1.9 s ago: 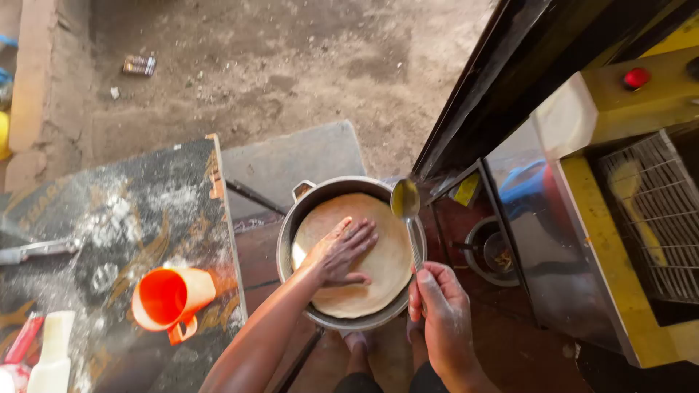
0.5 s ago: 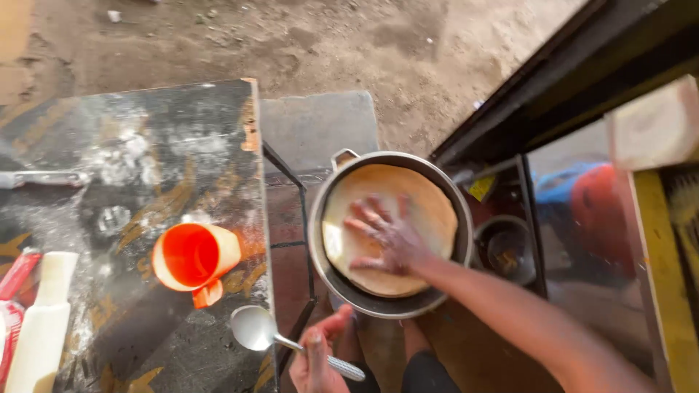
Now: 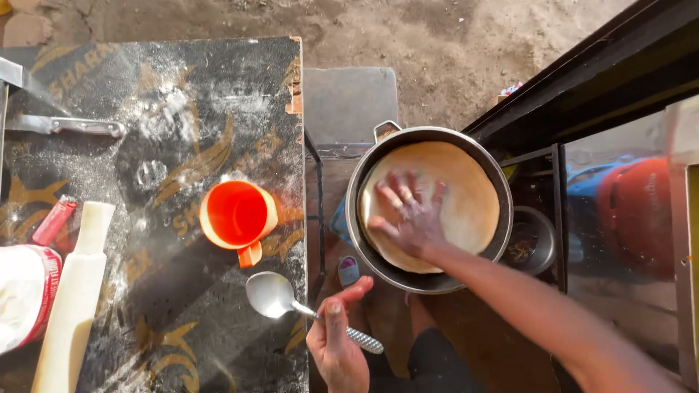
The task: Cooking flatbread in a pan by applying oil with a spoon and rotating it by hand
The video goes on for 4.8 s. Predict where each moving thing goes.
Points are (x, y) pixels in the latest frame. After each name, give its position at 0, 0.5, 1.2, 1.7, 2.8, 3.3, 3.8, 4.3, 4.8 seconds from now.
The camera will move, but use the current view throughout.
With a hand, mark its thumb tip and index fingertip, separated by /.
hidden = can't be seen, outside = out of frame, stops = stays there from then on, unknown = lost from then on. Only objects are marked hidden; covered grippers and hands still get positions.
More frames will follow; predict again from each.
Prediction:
metal spoon: (304, 309) (304, 306) (317, 301) (440, 238) (454, 248) (475, 308) (463, 300) (388, 286) (329, 303)
orange plastic mug: (239, 215) (239, 215) (239, 215) (239, 215) (295, 260) (409, 282) (430, 282) (366, 282) (290, 303)
left hand: (332, 302)/(362, 293) (334, 301)/(368, 294) (345, 297)/(372, 282) (284, 280)/(257, 285) (310, 297)/(328, 300) (399, 322)/(413, 330) (416, 321)/(427, 337) (359, 325)/(374, 336) (299, 352)/(324, 355)
right hand: (371, 222)/(379, 184) (383, 200)/(407, 169) (397, 264)/(419, 219) (458, 297)/(444, 297) (487, 311)/(471, 298) (533, 358)/(521, 336) (509, 330)/(494, 311) (438, 278)/(437, 237) (385, 207)/(408, 172)

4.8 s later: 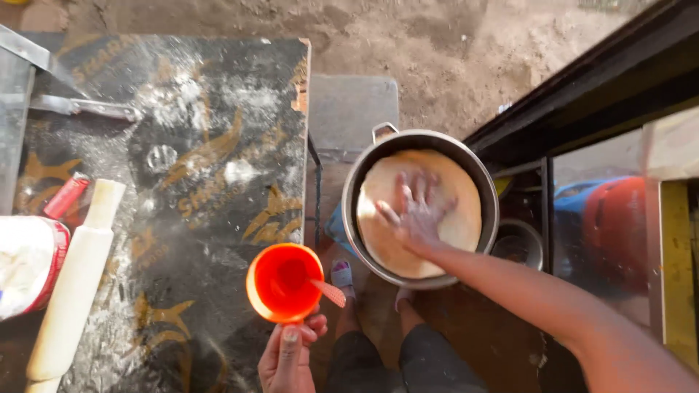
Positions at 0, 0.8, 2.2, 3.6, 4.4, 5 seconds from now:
metal spoon: (321, 287) (342, 265) (435, 247) (429, 254) (403, 182) (466, 189)
orange plastic mug: (285, 283) (308, 259) (405, 236) (345, 243) (335, 245) (347, 243)
left hand: (290, 331)/(314, 336) (307, 305)/(328, 315) (389, 274)/(401, 289) (336, 284)/(354, 297) (327, 284)/(347, 297) (335, 283)/(353, 298)
right hand: (379, 205)/(403, 173) (388, 295)/(379, 255) (497, 281)/(483, 266) (471, 259)/(460, 261) (441, 192)/(430, 188) (489, 209)/(483, 218)

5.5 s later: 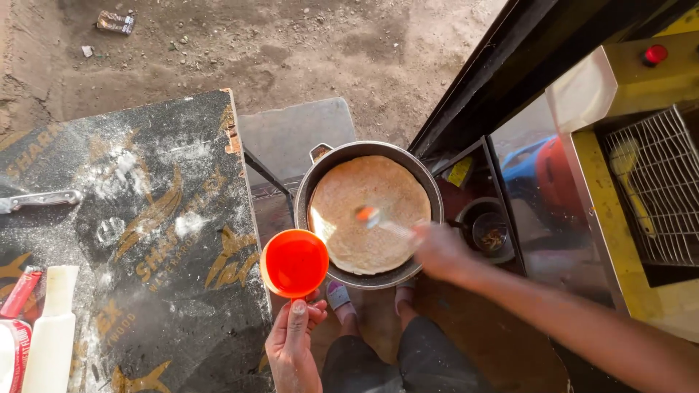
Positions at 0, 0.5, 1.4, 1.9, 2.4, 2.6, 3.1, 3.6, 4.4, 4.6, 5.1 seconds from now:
metal spoon: (389, 225) (400, 206) (431, 229) (406, 229) (419, 205) (395, 251) (378, 199) (376, 193) (360, 246) (398, 211) (413, 223)
orange plastic mug: (294, 263) (306, 262) (327, 251) (323, 258) (325, 256) (325, 253) (327, 253) (293, 258) (337, 249) (337, 250) (312, 258)
left hand: (296, 304)/(321, 314) (308, 302)/(327, 310) (327, 286)/(341, 298) (322, 294)/(337, 303) (324, 294)/(338, 302) (325, 291)/(340, 303) (324, 293)/(341, 304) (294, 301)/(313, 306) (334, 285)/(349, 296) (333, 285)/(348, 294) (313, 295)/(329, 305)
right hand: (417, 239)/(417, 251) (435, 232)/(435, 229) (461, 238)/(462, 250) (439, 230)/(442, 237) (449, 212)/(452, 222) (429, 260)/(434, 267) (401, 219)/(397, 214) (392, 212)/(385, 219) (399, 269)/(396, 255) (450, 240)/(446, 229) (433, 242)/(425, 253)

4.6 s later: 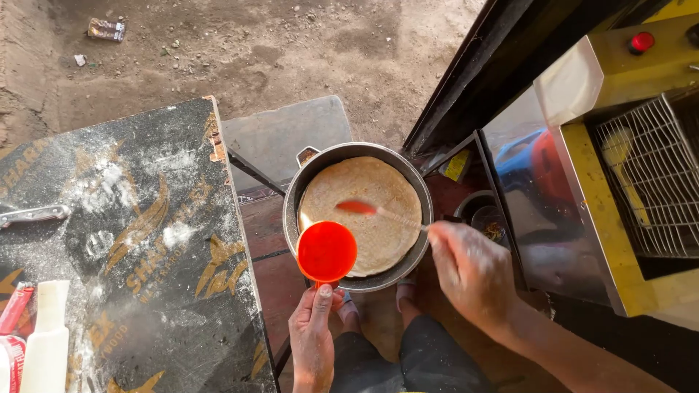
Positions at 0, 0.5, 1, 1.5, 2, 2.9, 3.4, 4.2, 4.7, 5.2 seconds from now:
metal spoon: (382, 213) (405, 222) (397, 261) (428, 219) (419, 238) (415, 242) (407, 244) (423, 206) (423, 215) (427, 203)
orange plastic mug: (327, 252) (302, 261) (251, 266) (195, 282) (183, 277) stops
left hand: (324, 287)/(339, 296) (304, 299)/(321, 307) (257, 306)/(277, 310) (206, 316)/(230, 308) (196, 317)/(200, 312) (285, 297)/(289, 295) (293, 300)/(295, 298) (299, 295)/(303, 294) (336, 273)/(341, 272) (374, 210)/(375, 200)
right hand: (435, 241)/(432, 230) (425, 240)/(418, 251) (421, 255)/(428, 261) (449, 238)/(452, 242) (436, 266)/(439, 270) (437, 263)/(434, 258) (431, 265)/(428, 261) (434, 224)/(435, 234) (429, 232)/(429, 234) (437, 209)/(436, 212)

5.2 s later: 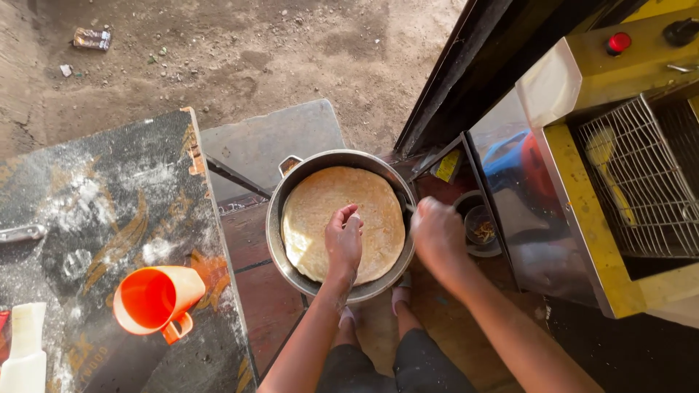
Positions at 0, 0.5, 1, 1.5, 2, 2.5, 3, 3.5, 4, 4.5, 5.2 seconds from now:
metal spoon: (411, 207) (402, 206) (390, 198) (339, 270) (380, 253) (411, 234) (396, 232) (376, 235) (418, 220) (399, 228) (368, 246)
left hand: (356, 218)/(357, 207) (362, 213)/(365, 201) (359, 211)/(355, 186) (312, 289)/(298, 276) (291, 304)/(291, 294) (313, 297)/(318, 287) (338, 252)/(344, 244) (334, 213)/(335, 217) (344, 211)/(342, 213) (360, 204)/(360, 199) (305, 293)/(316, 289)
right hand: (420, 214)/(420, 217) (415, 208)/(409, 210) (403, 202)/(398, 200) (362, 302)/(360, 282) (397, 295)/(396, 273) (419, 263)/(419, 244) (401, 257)/(397, 238) (389, 280)/(384, 259) (425, 257)/(428, 236) (409, 237)/(403, 231) (394, 286)/(389, 264)

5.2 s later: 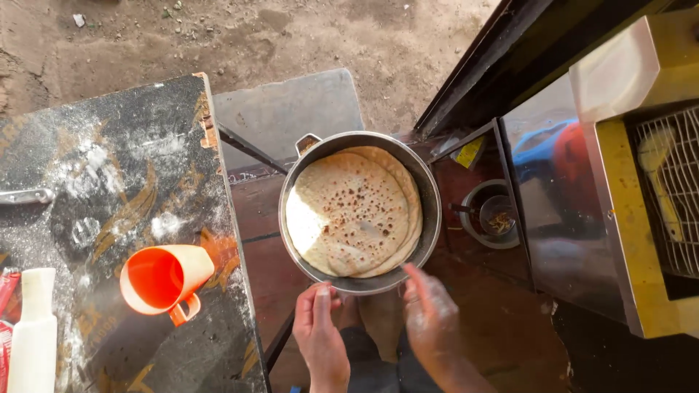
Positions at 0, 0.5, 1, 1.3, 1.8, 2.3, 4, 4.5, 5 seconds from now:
metal spoon: (388, 245) (418, 223) (435, 210) (287, 281) (244, 322) (234, 326) (469, 296) hidden hidden
stack of round flatbreads: (353, 212) (349, 215) (356, 215) (356, 215) (357, 216) (346, 219) (401, 221) (386, 224) (369, 227)
left hand: (318, 289)/(329, 284) (389, 198)/(376, 190) (404, 216)/(393, 211) (300, 279)/(323, 268) (262, 323)/(288, 313) (249, 328)/(276, 319) (395, 228)/(397, 189) unknown
right hand: (412, 290)/(409, 266) (441, 239)/(432, 234) (459, 245)/(452, 229) (339, 258)/(330, 237) (320, 228)/(320, 187) (319, 237)/(323, 192) (448, 332)/(439, 328) unknown

